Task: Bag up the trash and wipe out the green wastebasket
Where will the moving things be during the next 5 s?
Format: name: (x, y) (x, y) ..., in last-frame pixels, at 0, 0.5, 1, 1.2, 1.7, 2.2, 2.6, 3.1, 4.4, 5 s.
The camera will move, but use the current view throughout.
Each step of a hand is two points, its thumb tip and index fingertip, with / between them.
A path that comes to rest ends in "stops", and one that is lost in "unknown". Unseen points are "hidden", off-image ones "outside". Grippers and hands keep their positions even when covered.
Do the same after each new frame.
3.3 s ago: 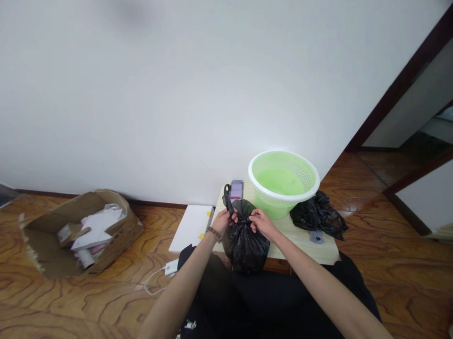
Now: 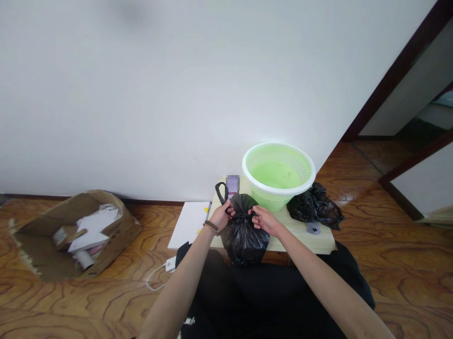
left hand: (232, 202)/(233, 208) (229, 205)/(231, 206) (234, 207)/(234, 213) (242, 211)/(241, 214) (248, 218)/(247, 221) (238, 207)/(240, 213) (239, 208)/(241, 205) (244, 211)/(243, 216) (238, 217)/(235, 218) (238, 210)/(236, 215)
right hand: (254, 207)/(255, 211) (255, 209)/(255, 212) (247, 216)/(246, 217) (248, 218)/(245, 216) (245, 217)/(243, 204) (253, 211)/(254, 218) (251, 214)/(248, 217) (245, 214)/(248, 218) (243, 228)/(246, 229) (242, 222)/(244, 223)

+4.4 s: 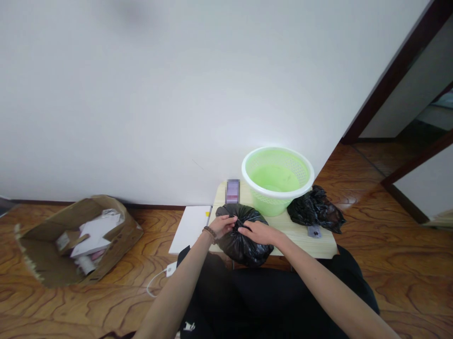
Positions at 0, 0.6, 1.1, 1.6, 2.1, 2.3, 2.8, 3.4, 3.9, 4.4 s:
left hand: (237, 220)/(235, 221) (238, 213)/(235, 218) (236, 223)/(235, 220) (238, 218)/(240, 219) (240, 219)/(239, 220) (240, 220)/(239, 220) (237, 225)/(234, 225) (238, 225)/(234, 232) (237, 223)/(232, 233) (242, 226)/(236, 236)
right hand: (242, 231)/(246, 233) (242, 226)/(244, 227) (242, 228)/(244, 235) (245, 213)/(241, 213) (246, 220)/(240, 217) (245, 220)/(241, 221) (248, 222)/(246, 223) (245, 216)/(249, 224) (243, 215)/(250, 225) (246, 218)/(248, 225)

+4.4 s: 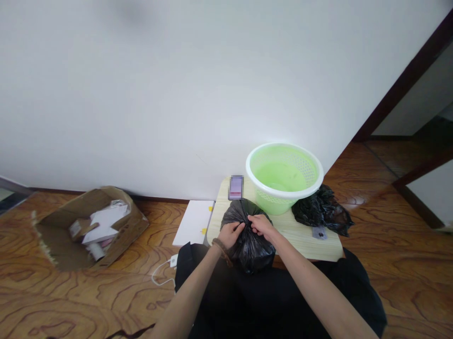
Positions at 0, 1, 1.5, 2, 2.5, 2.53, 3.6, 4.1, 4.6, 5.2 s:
full black trash bag: (248, 239) (247, 239) (247, 239) (247, 239) (247, 240) (247, 240) (247, 239) (248, 239) (248, 235) (235, 237)
right hand: (248, 217)/(251, 224) (249, 222)/(250, 231) (247, 219)/(251, 229) (248, 220)/(252, 230) (248, 221)/(251, 231) (248, 220)/(251, 231) (249, 217)/(252, 227) (250, 211)/(250, 222) (251, 238)/(263, 219) unknown

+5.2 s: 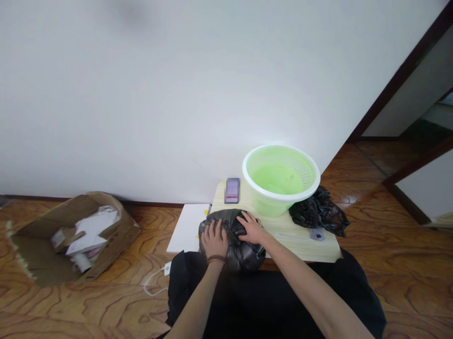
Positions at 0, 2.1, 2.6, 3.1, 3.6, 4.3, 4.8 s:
full black trash bag: (232, 241) (222, 235) stops
green wastebasket: (280, 179) hidden (286, 200) (311, 254) (307, 311) (327, 327) (330, 287)
small gray-purple cloth: (317, 234) (305, 234) (406, 268) hidden outside outside (341, 318)

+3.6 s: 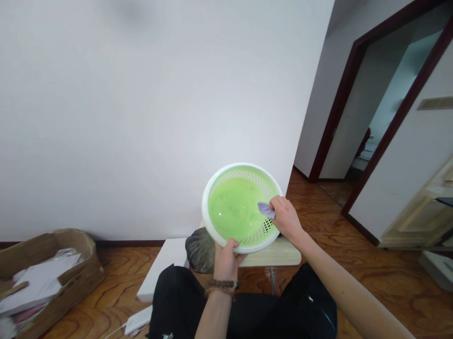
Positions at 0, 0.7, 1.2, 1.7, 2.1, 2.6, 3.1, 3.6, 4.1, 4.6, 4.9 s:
green wastebasket: (243, 208) (249, 213) (262, 223) (261, 202) (251, 191) (245, 191) stops
small gray-purple cloth: (267, 210) (260, 225) (266, 235) (262, 211) (255, 199) (254, 190) (252, 200) (256, 203) (257, 211) stops
left hand: (239, 243)/(232, 231) (242, 248)/(234, 234) (255, 249)/(246, 236) (253, 223)/(246, 214) (244, 201)/(237, 204) (237, 205)/(230, 202) (249, 208)/(246, 207) (247, 210)/(247, 211) (255, 219)/(255, 224) (254, 215)/(245, 206) (256, 219)/(253, 212)
right hand: (273, 212)/(271, 211) (258, 227)/(255, 222) (264, 227)/(266, 231) (262, 214)/(262, 210) (258, 201)/(254, 199) (258, 188)/(255, 190) (254, 196)/(253, 200) (259, 196)/(259, 200) (259, 195)/(259, 201) (256, 201)/(256, 204) (257, 203)/(258, 205)

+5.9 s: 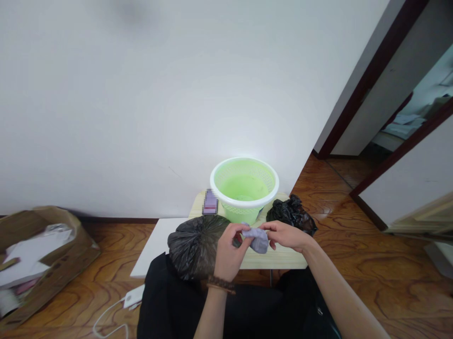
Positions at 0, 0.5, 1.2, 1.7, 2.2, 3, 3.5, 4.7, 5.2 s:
green wastebasket: (244, 188) (244, 188) (244, 188) (244, 188) (244, 188) (244, 188) (242, 190) (261, 208) (258, 209)
small gray-purple cloth: (258, 239) (256, 238) (257, 231) (256, 232) (251, 234) (259, 222) (273, 193) (273, 234) (279, 232)
left hand: (250, 237)/(250, 231) (247, 233)/(246, 227) (246, 234)/(243, 232) (246, 235)/(243, 232) (239, 233)/(238, 230) (233, 223)/(233, 218) (236, 208)/(227, 207) (248, 230)/(241, 222) (245, 231)/(238, 224)
right hand: (265, 237)/(258, 240) (264, 228)/(255, 229) (260, 226)/(258, 223) (259, 224)/(259, 223) (256, 230)/(253, 232) (264, 220)/(264, 216) (281, 198)/(272, 192) (279, 241)/(271, 232) (285, 239)/(278, 229)

